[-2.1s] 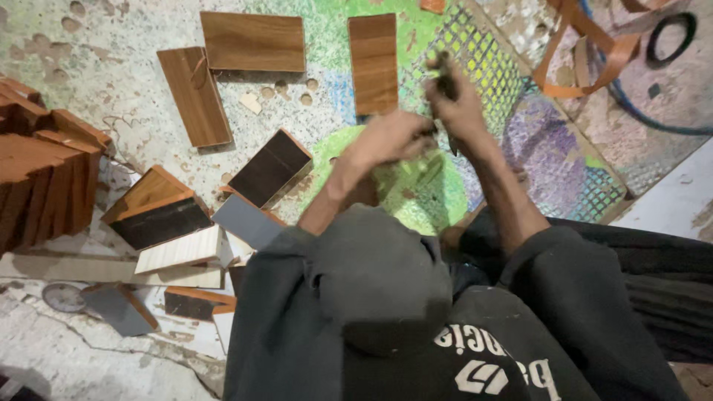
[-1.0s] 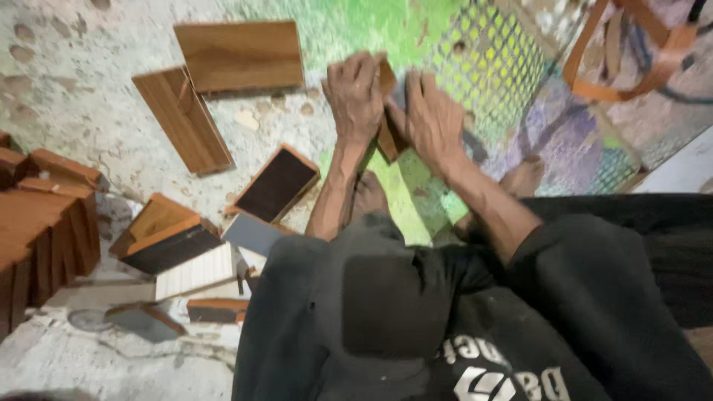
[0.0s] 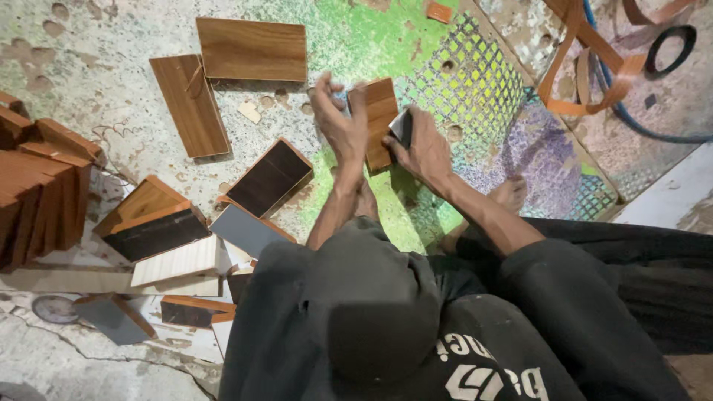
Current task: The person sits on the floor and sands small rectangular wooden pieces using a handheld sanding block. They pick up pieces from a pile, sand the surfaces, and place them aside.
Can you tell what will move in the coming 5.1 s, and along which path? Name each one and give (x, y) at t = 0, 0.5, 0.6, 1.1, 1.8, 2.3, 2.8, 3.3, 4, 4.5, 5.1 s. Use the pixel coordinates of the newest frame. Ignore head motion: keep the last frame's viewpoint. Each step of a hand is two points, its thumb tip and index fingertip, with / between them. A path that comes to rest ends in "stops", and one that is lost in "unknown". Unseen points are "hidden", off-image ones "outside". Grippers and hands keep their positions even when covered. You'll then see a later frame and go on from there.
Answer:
flat slotted metal blade: (429, 150) (432, 137) (432, 127) (430, 90) (437, 86) (441, 140) (445, 110) (419, 26) (309, 90) (317, 126) (300, 139)
brown wood-grain piece: (377, 125) (355, 106) (355, 100) (350, 103) (360, 114) (373, 82) (371, 79) (374, 87) (262, 75) (203, 94) (203, 94)
left hand: (358, 86)/(341, 76) (380, 72)/(376, 57) (375, 75)/(375, 60) (368, 81)/(373, 57) (342, 101)/(332, 92) (374, 48)/(355, 30) (358, 45)/(359, 35) (361, 55)/(354, 24) (257, 95)/(210, 73) (247, 216)/(206, 205) (156, 222)/(128, 211)
right hand: (383, 144)/(404, 109) (391, 117)/(413, 89) (389, 114)/(410, 89) (379, 90)/(391, 57) (383, 114)/(383, 78) (401, 123)/(424, 99) (395, 101)/(411, 71) (385, 27)/(392, 2) (301, 117)/(299, 69) (298, 136)/(296, 97) (288, 151)/(279, 125)

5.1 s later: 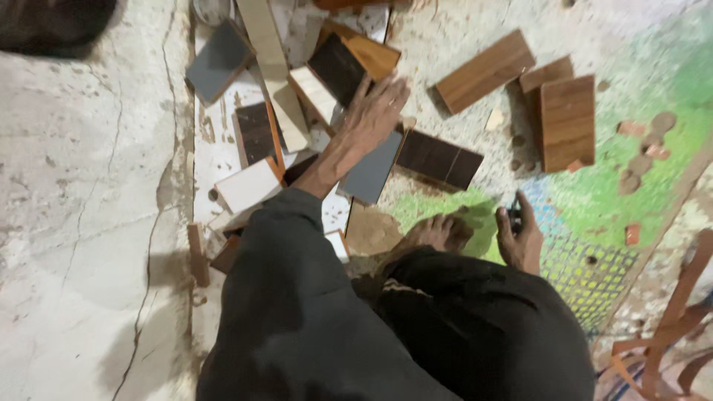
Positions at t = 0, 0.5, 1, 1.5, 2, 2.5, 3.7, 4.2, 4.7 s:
flat slotted metal blade: (516, 219) (515, 234) (515, 240) (511, 238) (486, 236) (517, 248) (429, 250) (528, 260) (503, 255)
long pale wood-grain piece: (315, 96) (315, 96) (329, 116) (299, 125) (415, 175) (476, 201) (377, 238) stops
blue-grey laminated piece: (371, 165) (371, 165) (371, 165) (371, 165) (371, 165) (371, 165) (371, 165) (371, 165) (367, 179)
left hand: (402, 118)/(410, 93) (389, 17)/(381, 12) (332, 101)/(304, 80) (285, 132)/(287, 126) (408, 192)/(418, 189) (447, 171)/(449, 153) (320, 163)/(327, 156) (358, 152)/(368, 129) (378, 188)/(353, 159)
right hand: (500, 212)/(519, 194) (500, 226)/(515, 210) (504, 229)/(515, 218) (500, 230)/(509, 216) (494, 221)/(474, 208) (499, 234)/(505, 216) (426, 256)/(415, 231) (511, 249)/(529, 234) (489, 247)/(488, 232)

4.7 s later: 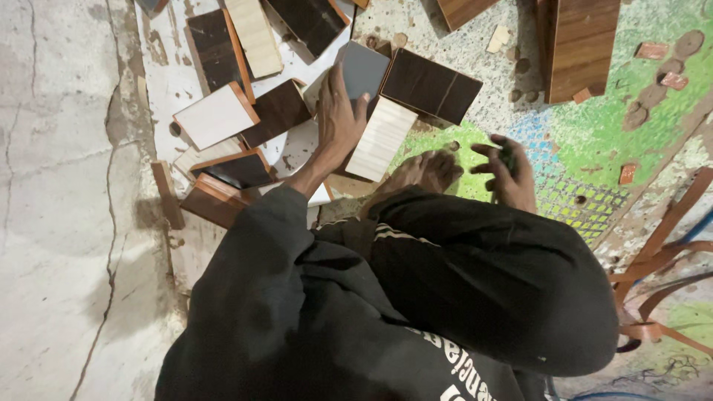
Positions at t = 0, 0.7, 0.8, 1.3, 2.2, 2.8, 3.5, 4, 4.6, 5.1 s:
flat slotted metal blade: (505, 165) (409, 144) (419, 143) (448, 163) (495, 179) (606, 227) (624, 314) (534, 290) (607, 277) (617, 255)
long pale wood-grain piece: (381, 139) (356, 123) (358, 118) (402, 136) (461, 150) (604, 185) outside stops
small pale wood-grain piece with orange edging: (207, 157) (207, 157) (207, 157) (212, 129) (220, 86) (403, 89) (613, 206) (570, 189) (582, 187) (612, 198)
white piece with orange edging: (215, 116) (215, 116) (215, 116) (200, 77) (254, 27) outside stops
blue-grey laminated piece: (356, 87) (389, 85) (392, 81) (404, 117) stops
left hand: (368, 92)/(338, 55) (369, 93)/(364, 75) (367, 103)/(363, 81) (248, 102)/(203, 44) (226, 83)/(213, 60) (387, 54)/(394, 33) (612, 189)/(612, 175) (569, 206)/(588, 204) (579, 214)/(597, 216) (591, 196)/(619, 198)
right hand: (490, 156)/(490, 140) (403, 151)/(405, 126) (403, 142)/(408, 119) (447, 140)/(461, 125) (508, 161)/(514, 155) (644, 202)/(645, 204) (664, 295)/(675, 292) (550, 283)/(555, 260) (590, 291)/(617, 285) (605, 268)/(619, 265)

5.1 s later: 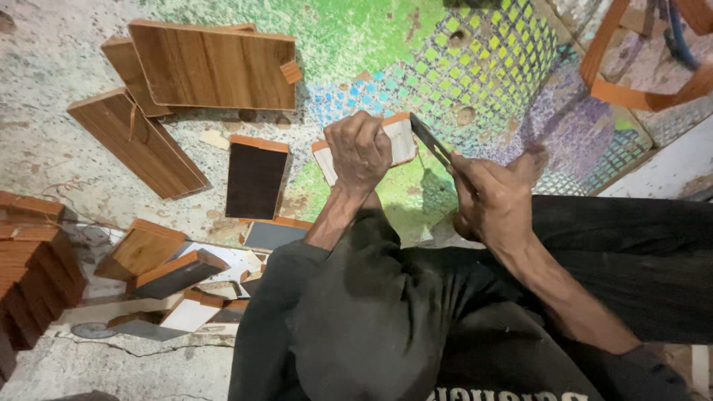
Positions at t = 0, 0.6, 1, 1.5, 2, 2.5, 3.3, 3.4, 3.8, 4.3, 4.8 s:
flat slotted metal blade: (442, 154) (529, 133) (513, 161) (450, 150) (434, 113) (452, 130) (499, 84) outside outside outside outside
small pale wood-grain piece with orange edging: (365, 148) (370, 139) (378, 146) (374, 137) (372, 127) (352, 150) (346, 65) (326, 59) (292, 96) (286, 119) (277, 114)
left hand: (376, 128)/(376, 119) (376, 163)/(384, 133) (409, 148)/(422, 106) (380, 120)/(374, 111) (378, 117)/(375, 110) (425, 134)/(405, 96) (368, 81)/(372, 81) (363, 107)/(366, 86) (301, 102)/(320, 96) (330, 158)/(292, 133) (332, 146)/(286, 127)
right hand: (454, 173)/(454, 160) (553, 138)/(551, 130) (536, 169)/(541, 158) (465, 163)/(468, 158) (440, 119)/(445, 119) (477, 145)/(468, 140) (539, 92)/(534, 53) (584, 49)/(567, 13) (351, 47)/(354, 30) (291, 48)/(309, 27) (271, 51)/(280, 30)

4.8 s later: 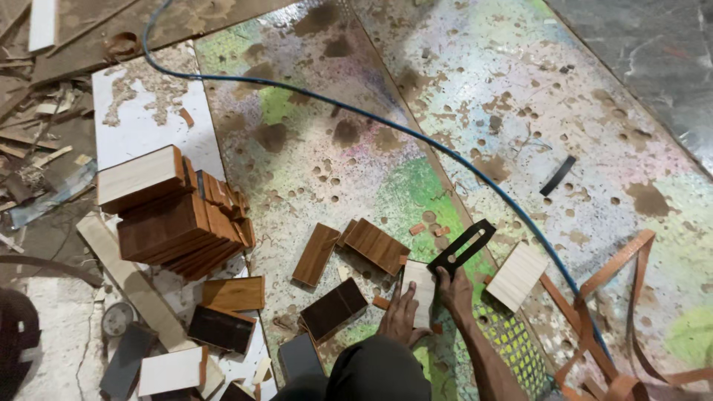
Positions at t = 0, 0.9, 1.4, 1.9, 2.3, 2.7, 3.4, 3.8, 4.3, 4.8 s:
flat slotted metal blade: (462, 247) (539, 291) (465, 338) (470, 349) (469, 325) (460, 321) (472, 273) (455, 319) (489, 356) (488, 331)
small pale wood-grain piece with orange edging: (418, 294) (419, 282) (428, 308) (428, 319) (418, 317) (424, 302) (425, 315) (425, 312) (430, 299) (422, 294)
left hand: (428, 335)/(416, 303) (441, 285)/(444, 281) (443, 283)/(440, 270) (431, 294)/(436, 287) (423, 283)/(430, 276) (424, 280)/(433, 273) (432, 280)/(428, 259) (431, 263)/(428, 263) (441, 289)/(440, 275) (438, 282)/(445, 271)
right hand: (441, 270)/(448, 270) (556, 275)/(556, 273) (440, 323)/(463, 305) (437, 327)/(456, 317) (428, 300)/(446, 286) (427, 303)/(443, 289) (441, 286)/(432, 263) (430, 308)/(457, 292) (441, 334)/(464, 317) (444, 306)/(462, 296)

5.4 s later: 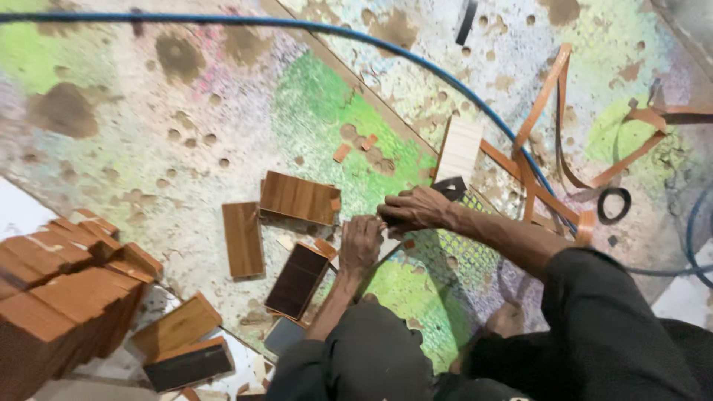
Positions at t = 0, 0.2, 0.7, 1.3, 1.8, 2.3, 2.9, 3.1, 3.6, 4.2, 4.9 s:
flat slotted metal blade: (426, 200) (417, 200) (434, 262) (434, 218) (430, 179) (421, 135) (391, 131) (387, 134) (400, 168) (440, 208) (452, 244)
small pale wood-grain piece with orange edging: (373, 245) (372, 249) (382, 232) (385, 225) (390, 222) (359, 193) (359, 196) (356, 192) (358, 190) (360, 211) (383, 223)
left hand: (379, 232)/(379, 225) (373, 231)/(374, 228) (375, 210)/(365, 196) (379, 191)/(383, 180) (391, 188)/(365, 162) (378, 222)/(378, 210) (380, 231)/(363, 211) (378, 229)/(358, 206) (378, 235)/(353, 201) (373, 208)/(359, 187) (381, 194)/(378, 186)
right hand: (389, 235)/(380, 214) (397, 232)/(384, 214) (410, 258)/(414, 240) (387, 208)/(400, 192) (401, 163)/(417, 146) (449, 137)/(443, 138) (379, 168)/(384, 160) (374, 164)/(378, 158) (382, 219)/(392, 218) (457, 178)/(451, 177) (409, 238)/(428, 205)

